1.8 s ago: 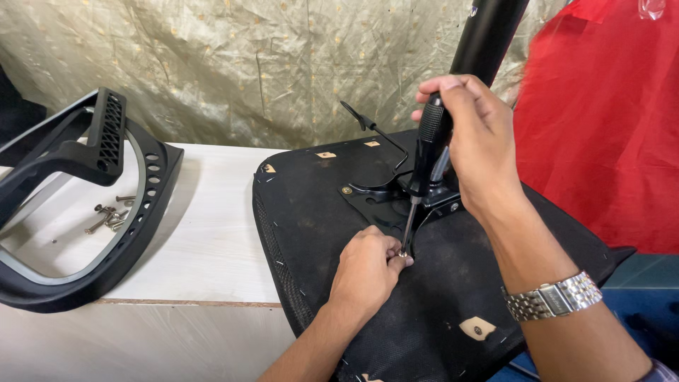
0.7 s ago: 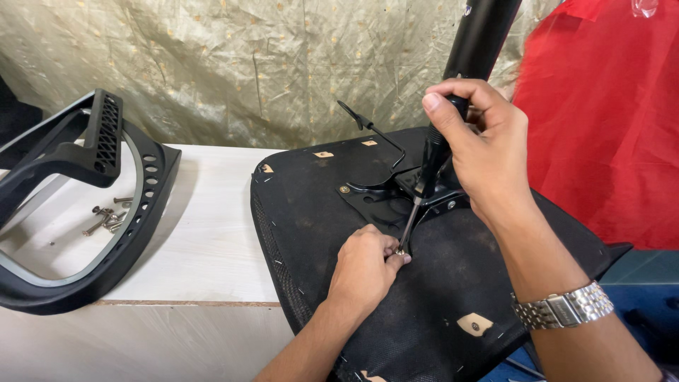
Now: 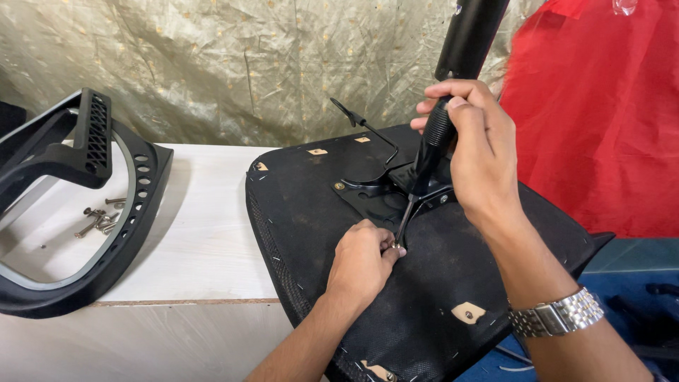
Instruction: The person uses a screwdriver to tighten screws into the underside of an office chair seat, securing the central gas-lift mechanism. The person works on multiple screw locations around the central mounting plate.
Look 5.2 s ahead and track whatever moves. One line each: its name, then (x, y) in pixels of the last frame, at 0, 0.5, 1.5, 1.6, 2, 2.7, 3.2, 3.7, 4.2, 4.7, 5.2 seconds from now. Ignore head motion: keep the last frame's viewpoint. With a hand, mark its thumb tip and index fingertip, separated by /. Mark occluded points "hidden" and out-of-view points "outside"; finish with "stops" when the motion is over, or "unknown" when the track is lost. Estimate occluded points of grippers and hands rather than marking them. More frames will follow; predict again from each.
black-handled screwdriver: (425, 166) (459, 177) (456, 251) (459, 251) (469, 252) (469, 252) (469, 252) (469, 252) (469, 252) (469, 252) (455, 257)
short metal screw with washer: (397, 246) (393, 246) (405, 226) (403, 227) (408, 231) (391, 240) hidden hidden hidden hidden (202, 219)
left hand: (402, 250)/(391, 248) (401, 250)/(392, 248) (398, 215)/(401, 226) (393, 219)/(398, 229) (399, 225)/(405, 231) (386, 238)/(384, 234) (348, 237)/(349, 238) (123, 220)/(114, 219) (152, 202)/(144, 202) (205, 226)/(199, 229) (267, 200)/(238, 211)
right hand: (453, 104)/(430, 92) (473, 138)/(505, 97) (477, 218)/(494, 224) (476, 216)/(500, 218) (415, 236)/(410, 231) (399, 247)/(397, 242) (353, 253)/(348, 237) (321, 257)/(320, 248) (317, 258)/(317, 251) (318, 255)/(317, 250) (455, 229)/(497, 235)

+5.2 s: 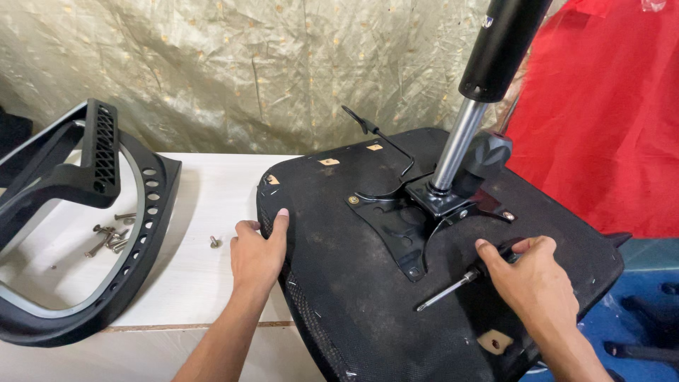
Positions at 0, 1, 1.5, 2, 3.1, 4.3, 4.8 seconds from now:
black-handled screwdriver: (477, 272) (446, 214) (453, 217) (461, 210) (471, 204) (451, 194) (436, 193)
brass-coloured screw with washer: (352, 199) (352, 199) (352, 199) (352, 199) (352, 199) (352, 199) (408, 268)
left hand: (281, 217)/(252, 228) (305, 240)/(255, 244) (323, 189)/(286, 180) (309, 225)/(268, 228) (322, 242)/(283, 253) (413, 281)/(407, 265) (413, 278)/(407, 263)
right hand: (478, 245)/(523, 250) (436, 235)/(462, 221) (448, 239)/(472, 226) (458, 231)/(473, 212) (466, 224)/(478, 202) (468, 124)/(445, 167) (436, 150)/(428, 145)

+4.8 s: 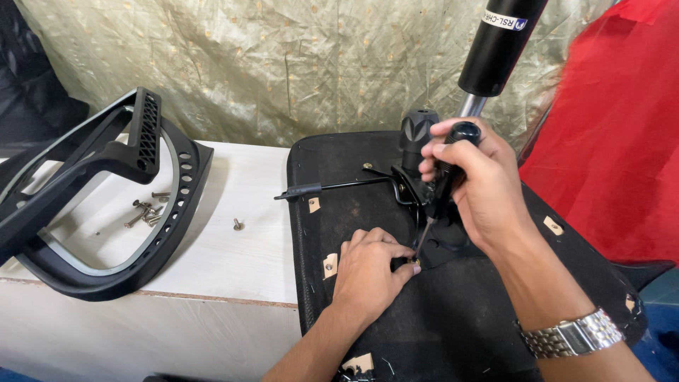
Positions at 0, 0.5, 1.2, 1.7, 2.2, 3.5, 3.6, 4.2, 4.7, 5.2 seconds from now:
black-handled screwdriver: (442, 186) (439, 184) (448, 183) (453, 191) (436, 183) (438, 180) (435, 177) (429, 180) stops
brass-coloured screw with washer: (415, 262) (409, 247) (411, 239) (414, 241) (415, 241) (404, 246) (404, 245) (405, 245) (411, 247) (410, 247)
right hand: (443, 142)/(437, 139) (450, 114)/(443, 135) (470, 111)/(468, 125) (476, 103)/(470, 131) (453, 109)/(432, 134) (455, 104)/(446, 120) (458, 108)/(437, 121) (448, 103)/(422, 125) (450, 103)/(435, 131) (446, 106)/(433, 129)

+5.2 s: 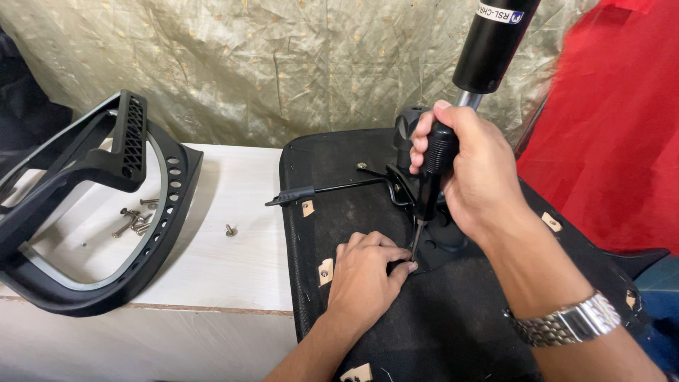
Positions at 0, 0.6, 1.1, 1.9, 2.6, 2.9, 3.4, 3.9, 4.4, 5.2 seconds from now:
black-handled screwdriver: (430, 186) (441, 188) (438, 187) (439, 187) (433, 188) (442, 197) (441, 196) (443, 192) (436, 188) (433, 184)
right hand: (444, 105)/(431, 130) (457, 101)/(449, 132) (456, 103)/(442, 129) (454, 106)/(447, 125) (439, 114)/(432, 136) (448, 118)/(444, 135) (443, 109)/(441, 145) (462, 102)/(450, 136) (444, 101)/(440, 139) (436, 101)/(429, 128)

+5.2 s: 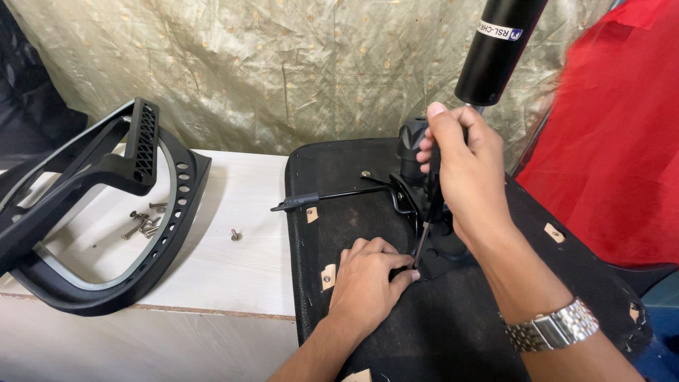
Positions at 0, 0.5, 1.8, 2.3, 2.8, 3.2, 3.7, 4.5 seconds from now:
black-handled screwdriver: (433, 191) (437, 189) (426, 193) (424, 192) (408, 192) (414, 194) (422, 196) (427, 202)
brass-coloured screw with washer: (415, 270) (414, 269) (409, 269) (405, 268) (393, 268) (393, 270) (404, 271) (413, 274)
right hand: (437, 110)/(430, 136) (441, 108)/(436, 131) (443, 122)/(428, 137) (435, 119)/(425, 134) (422, 122)/(412, 131) (425, 116)/(424, 118) (423, 122)/(420, 151) (426, 114)/(428, 138)

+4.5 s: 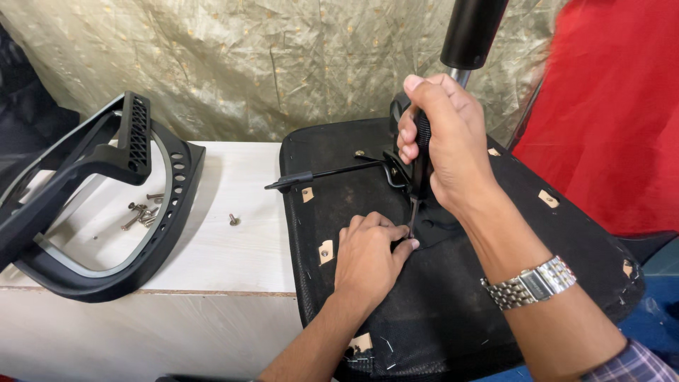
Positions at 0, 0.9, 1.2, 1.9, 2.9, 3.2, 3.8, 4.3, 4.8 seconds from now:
black-handled screwdriver: (420, 164) (436, 162) (444, 157) (439, 158) (419, 158) (436, 160) (437, 164) (425, 161) (423, 165)
right hand: (413, 77)/(417, 101) (436, 74)/(438, 90) (453, 75)/(438, 92) (469, 52)/(447, 105) (410, 63)/(408, 95) (440, 67)/(434, 101) (440, 59)/(436, 94) (422, 73)/(419, 95) (431, 80)/(418, 105)

